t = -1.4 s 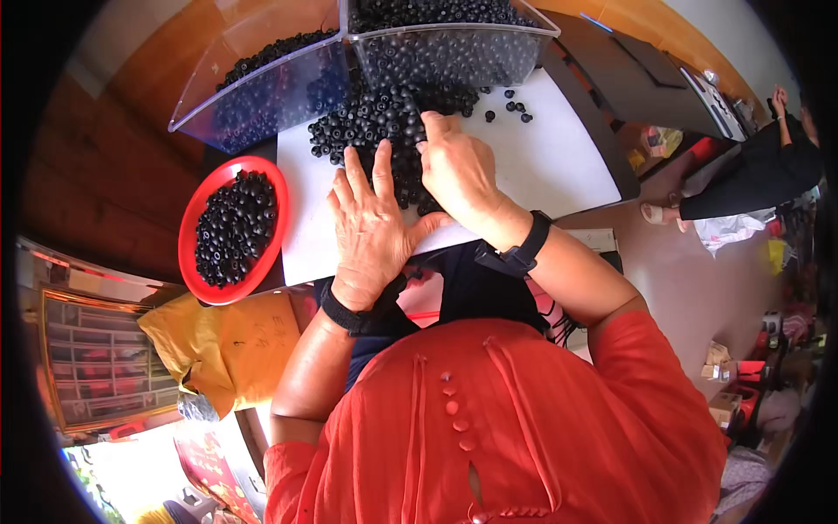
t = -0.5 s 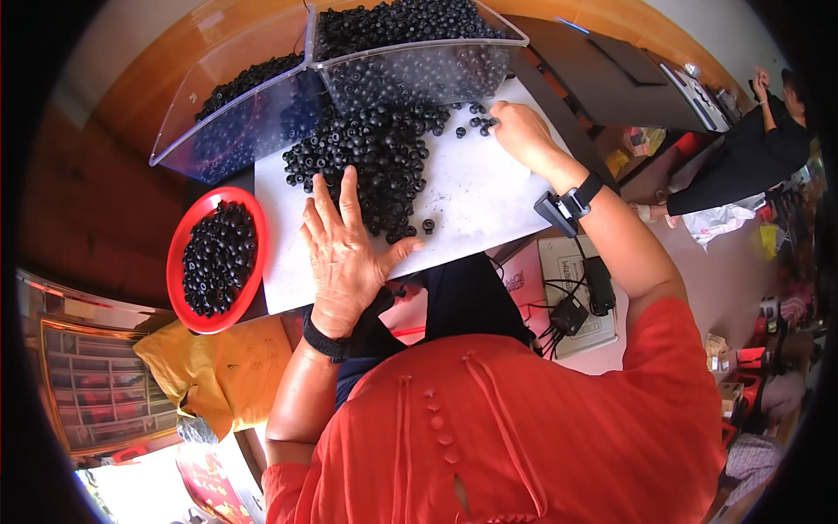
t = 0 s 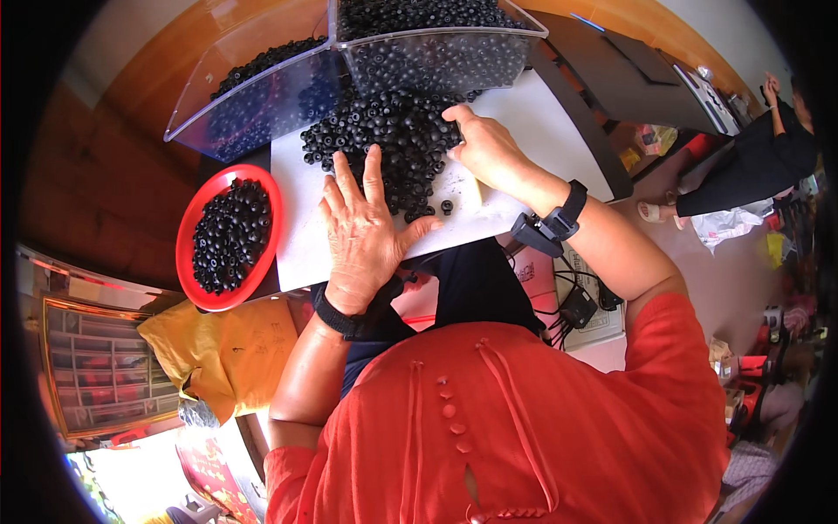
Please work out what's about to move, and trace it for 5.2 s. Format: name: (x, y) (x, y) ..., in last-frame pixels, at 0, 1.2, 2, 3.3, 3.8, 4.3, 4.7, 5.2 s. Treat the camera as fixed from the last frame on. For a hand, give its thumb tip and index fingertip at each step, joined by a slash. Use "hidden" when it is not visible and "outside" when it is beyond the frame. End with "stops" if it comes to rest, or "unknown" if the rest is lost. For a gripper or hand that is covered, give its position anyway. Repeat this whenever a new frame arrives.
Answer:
small knife: hidden (495, 133) (516, 149) (439, 193) (434, 203) stops
black bead: hidden hidden hidden (358, 236) (344, 235) (337, 240) (338, 234) (340, 226)
left hand: (437, 221)/(370, 147) (362, 237)/(359, 229) (406, 223)/(403, 211) (351, 244)/(349, 236) (347, 243)/(345, 228) (328, 239)/(330, 230) (334, 243)/(337, 226) (336, 237)/(337, 222)
right hand: (455, 148)/(450, 112) (502, 148)/(490, 114) (521, 158)/(522, 148) (438, 202)/(456, 197) (436, 209)/(453, 204) stops

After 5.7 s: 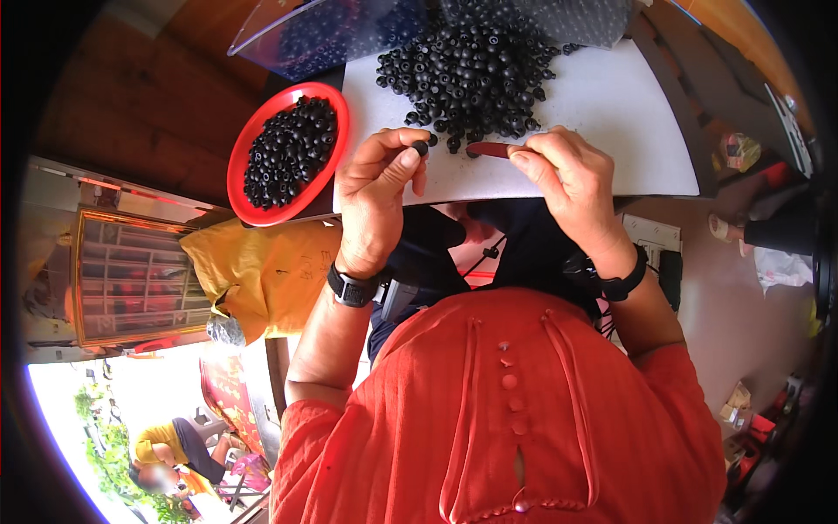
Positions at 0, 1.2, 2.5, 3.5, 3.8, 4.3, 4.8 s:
small knife: (511, 151) (484, 151) (480, 152) (491, 150) stops
black bead: (419, 148) (441, 153) (444, 157) hidden hidden hidden hidden
left hand: (415, 155)/(422, 136) (439, 157)/(455, 133) (435, 159)/(454, 139) (286, 146)/(287, 127) (403, 159)/(410, 139) (417, 148)/(427, 126) (421, 164)/(424, 148)
right hand: (515, 154)/(530, 155) (481, 149)/(515, 163) (480, 151)/(514, 164) (492, 148)/(512, 154) stops

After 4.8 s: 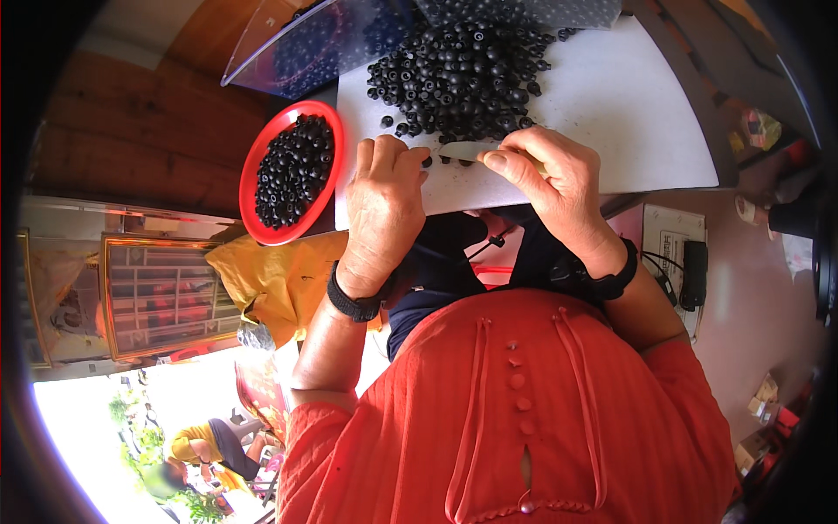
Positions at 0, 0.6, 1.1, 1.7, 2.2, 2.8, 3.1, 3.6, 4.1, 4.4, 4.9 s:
small knife: (483, 152) (480, 157) (483, 155) (482, 156) (483, 157) (479, 170) (488, 156) (492, 157) (487, 156) stops
black bead: (388, 122) (388, 122) (388, 122) (388, 122) (388, 122) (388, 122) (388, 122) (388, 122) (363, 133) (408, 169) (418, 167)
left hand: (419, 175)/(420, 158) (422, 178)/(427, 159) (429, 177)/(434, 158) (430, 165)/(449, 138) (429, 164)/(448, 139) (430, 161)/(448, 145) (418, 165)/(430, 144) (351, 152)/(349, 137) (367, 139)/(358, 134) (407, 176)/(405, 169) (410, 175)/(416, 161)
right hand: (488, 153)/(507, 158) (482, 155)/(506, 161) (486, 157)/(506, 159) (484, 157)/(509, 168) (484, 158)/(515, 171) (480, 169)/(515, 175) (492, 159)/(508, 163) (495, 160)/(512, 163) (489, 158)/(508, 162) stops

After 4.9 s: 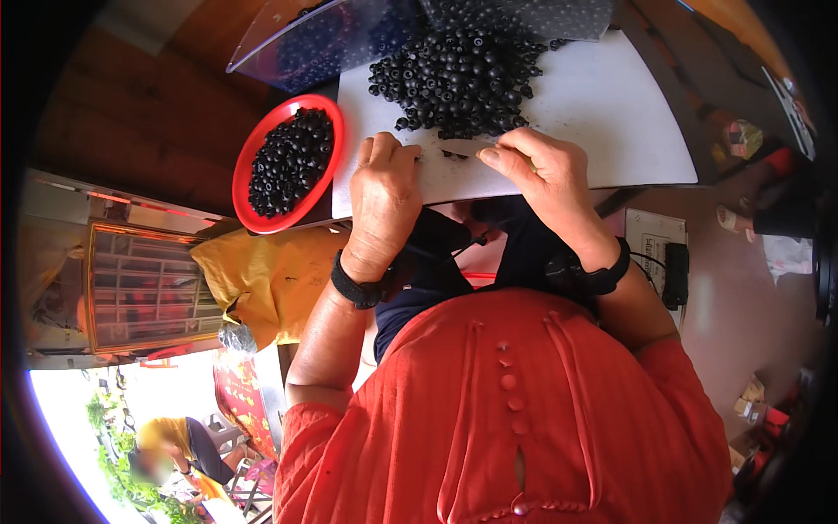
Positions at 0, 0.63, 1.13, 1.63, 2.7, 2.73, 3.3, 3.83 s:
small knife: (482, 149) (484, 153) (481, 150) (479, 157) (489, 154) (493, 155) (513, 137) (510, 141)
black bead: (416, 160) (433, 154) (439, 157) (437, 160) (421, 155) (416, 154) hidden hidden
left hand: (408, 168)/(414, 155) (429, 159)/(440, 143) (434, 162)/(448, 138) (435, 165)/(447, 141) (413, 159)/(426, 139) (410, 160)/(423, 139) (394, 160)/(392, 145) (435, 155)/(439, 147)
right hand: (485, 152)/(503, 157) (486, 156)/(504, 167) (485, 153)/(504, 167) (482, 159)/(506, 169) (494, 157)/(509, 166) (498, 156)/(511, 165) (517, 141)/(532, 152) (514, 143)/(530, 153)

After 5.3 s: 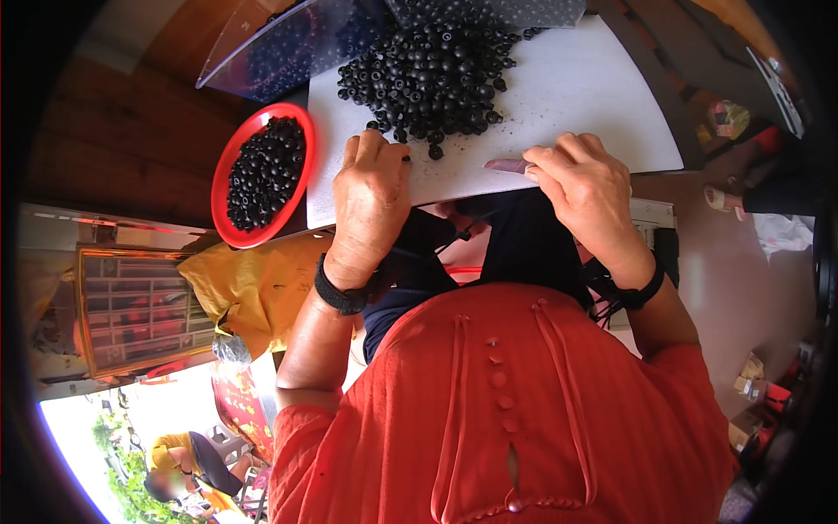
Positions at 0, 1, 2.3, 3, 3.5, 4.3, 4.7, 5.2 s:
small knife: (526, 166) (456, 150) (466, 148) (460, 142) stops
black bead: (406, 159) (413, 159) (349, 157) hidden hidden hidden hidden hidden
black bead: hidden hidden hidden hidden (402, 132) (399, 144) (399, 158) (415, 150)
left hand: (402, 163)/(402, 154) (409, 163)/(421, 137) (347, 165)/(352, 140) (398, 147)/(391, 139) (397, 141)/(396, 129) (397, 153)/(395, 140) (394, 165)/(392, 150) (402, 150)/(417, 136)
right hand: (532, 171)/(535, 161) (456, 148)/(482, 158) (466, 149)/(489, 160) (465, 140)/(484, 154) (465, 139)/(482, 150) (464, 140)/(478, 152) (461, 140)/(479, 151) (461, 146)/(474, 157)

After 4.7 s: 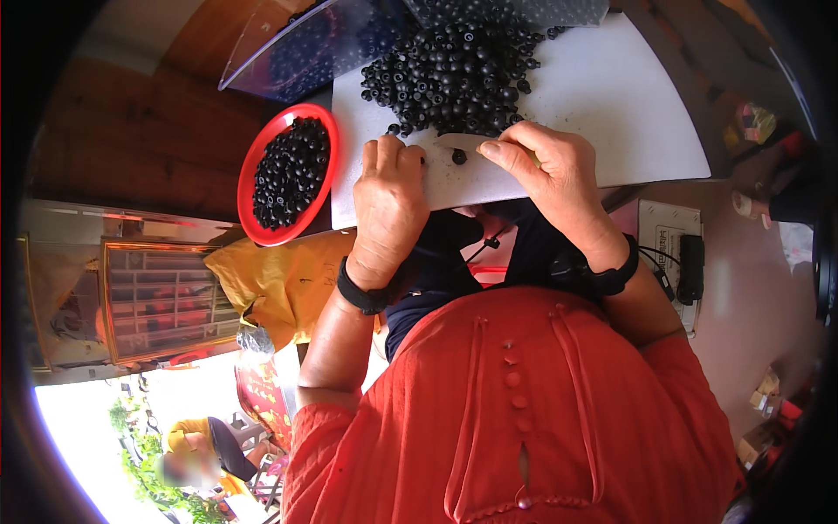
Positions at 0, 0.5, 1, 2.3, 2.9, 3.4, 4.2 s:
black bead: (423, 161) (439, 154) (432, 157) hidden hidden hidden hidden
black bead: (458, 156) (458, 156) (458, 156) (458, 156) (452, 159) (431, 162) (433, 156)
left hand: (418, 167)/(416, 153) (426, 154)/(440, 140) (422, 159)/(436, 135) (271, 176)/(269, 159) (454, 167)/(440, 160) (430, 171)/(424, 162) (427, 160)/(441, 146)

